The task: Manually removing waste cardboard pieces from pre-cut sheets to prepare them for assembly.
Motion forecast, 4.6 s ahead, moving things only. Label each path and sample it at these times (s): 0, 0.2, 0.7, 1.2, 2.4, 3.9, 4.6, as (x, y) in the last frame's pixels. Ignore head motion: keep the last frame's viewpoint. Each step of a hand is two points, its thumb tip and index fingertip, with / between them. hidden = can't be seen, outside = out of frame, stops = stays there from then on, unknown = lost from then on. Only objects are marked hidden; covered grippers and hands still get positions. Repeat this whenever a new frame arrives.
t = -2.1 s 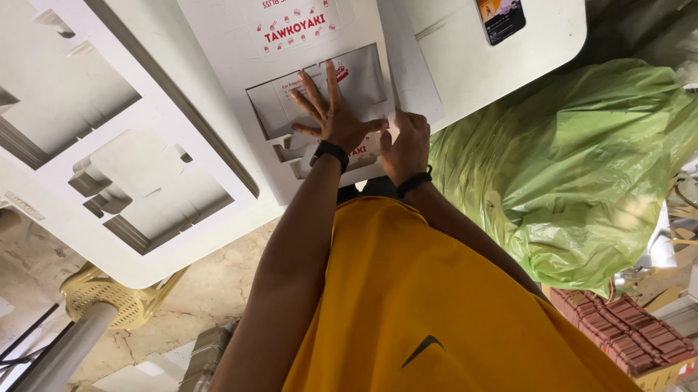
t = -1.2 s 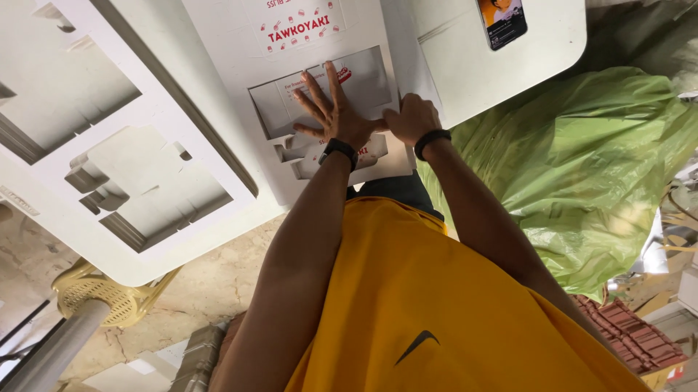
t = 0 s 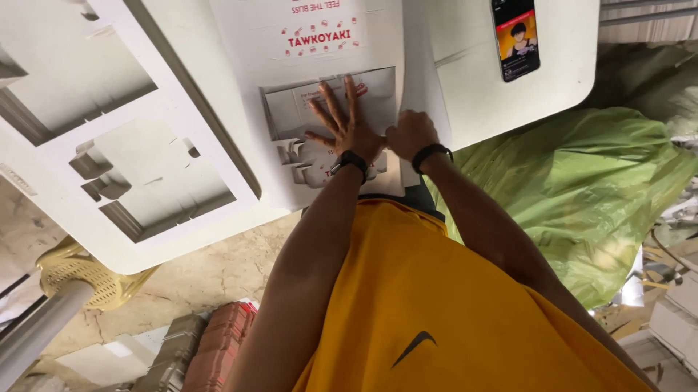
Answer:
left hand: (394, 140)/(346, 79) (379, 142)/(347, 75) (389, 142)/(346, 78) (386, 167)/(359, 88) (386, 164)/(360, 87) (387, 133)/(353, 84) (389, 140)/(352, 84)
right hand: (389, 130)/(400, 133) (381, 130)/(390, 139) (394, 130)/(414, 138) (380, 146)/(401, 147) (391, 141)/(411, 140) (381, 126)/(407, 137) (386, 128)/(400, 149)

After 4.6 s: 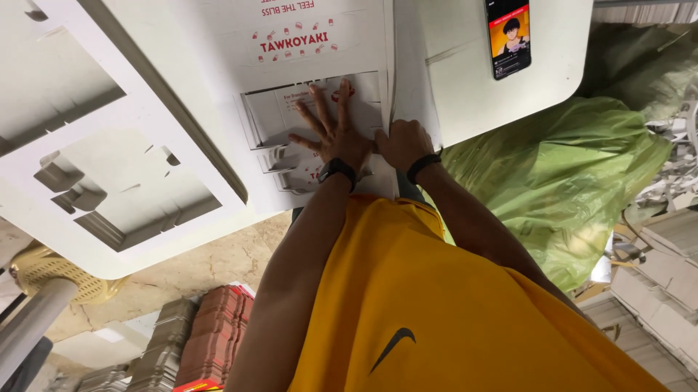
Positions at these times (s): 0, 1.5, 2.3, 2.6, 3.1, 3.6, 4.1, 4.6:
stack of large printed die-cut cardboard sheets: (305, 72) (304, 64) (314, 74) (325, 82) (337, 83) (329, 83) (341, 82) (341, 82)
bunch of white Tawkoyaki box blanks: (321, 133) (321, 133) (325, 119) (334, 120) (360, 140) (553, 240) (468, 239) (441, 227)
left hand: (380, 139)/(342, 83) (359, 137)/(347, 94) (375, 202)/(374, 180) (386, 203)/(382, 176) (371, 139)/(354, 126) (399, 221)/(399, 181) (453, 257)/(460, 205) (409, 228)/(404, 185)
right hand: (377, 128)/(392, 149) (378, 117)/(376, 125) (383, 165)/(375, 159) (359, 189)/(374, 186) (387, 170)/(388, 159) (559, 278)/(572, 278) (524, 242)/(535, 215) (524, 182)/(522, 157)

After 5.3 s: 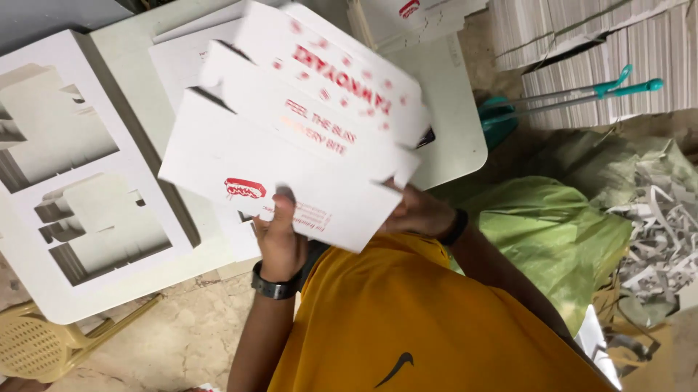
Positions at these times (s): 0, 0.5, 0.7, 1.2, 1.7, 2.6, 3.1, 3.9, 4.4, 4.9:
stack of large printed die-cut cardboard sheets: (224, 131) (224, 131) (224, 131) (224, 131) (256, 131) (245, 156) (464, 141) (205, 242) (220, 243) (236, 224)
bunch of white Tawkoyaki box blanks: (300, 128) (415, 36) outside outside outside stops
left hand: (283, 196)/(276, 166) (391, 186)/(383, 162) (337, 198)/(324, 180) (323, 244)/(308, 222) (313, 239)/(307, 222) (277, 89)/(230, 105) unknown
right hand: (378, 233)/(366, 192) (466, 80)/(467, 55) outside outside (562, 1)/outside (370, 191)/(372, 163) (413, 173)/(425, 164) (287, 231)/(298, 229) (275, 227)/(271, 223) (356, 199)/(379, 162)

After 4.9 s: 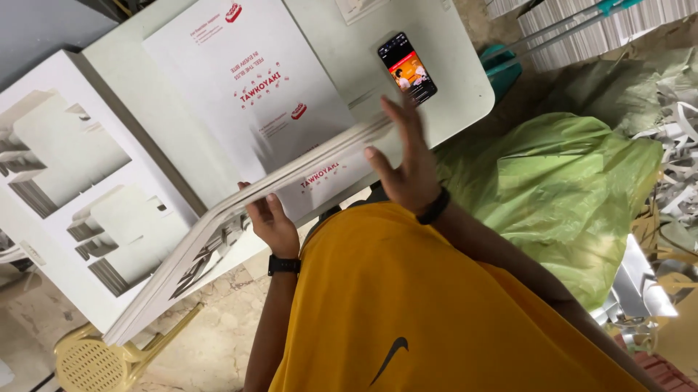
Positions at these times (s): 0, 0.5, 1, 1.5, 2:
stack of large printed die-cut cardboard sheets: (251, 196) (245, 184) (235, 184) (232, 181) (261, 188)
left hand: (272, 197)/(242, 188) (267, 191)/(247, 182) (270, 192)/(244, 190) (276, 193)/(260, 188) (284, 198)/(276, 191)
right hand: (364, 147)/(380, 102) (370, 133)/(357, 116) (371, 137)/(361, 120) (367, 148)/(361, 131) (384, 153)/(389, 128)

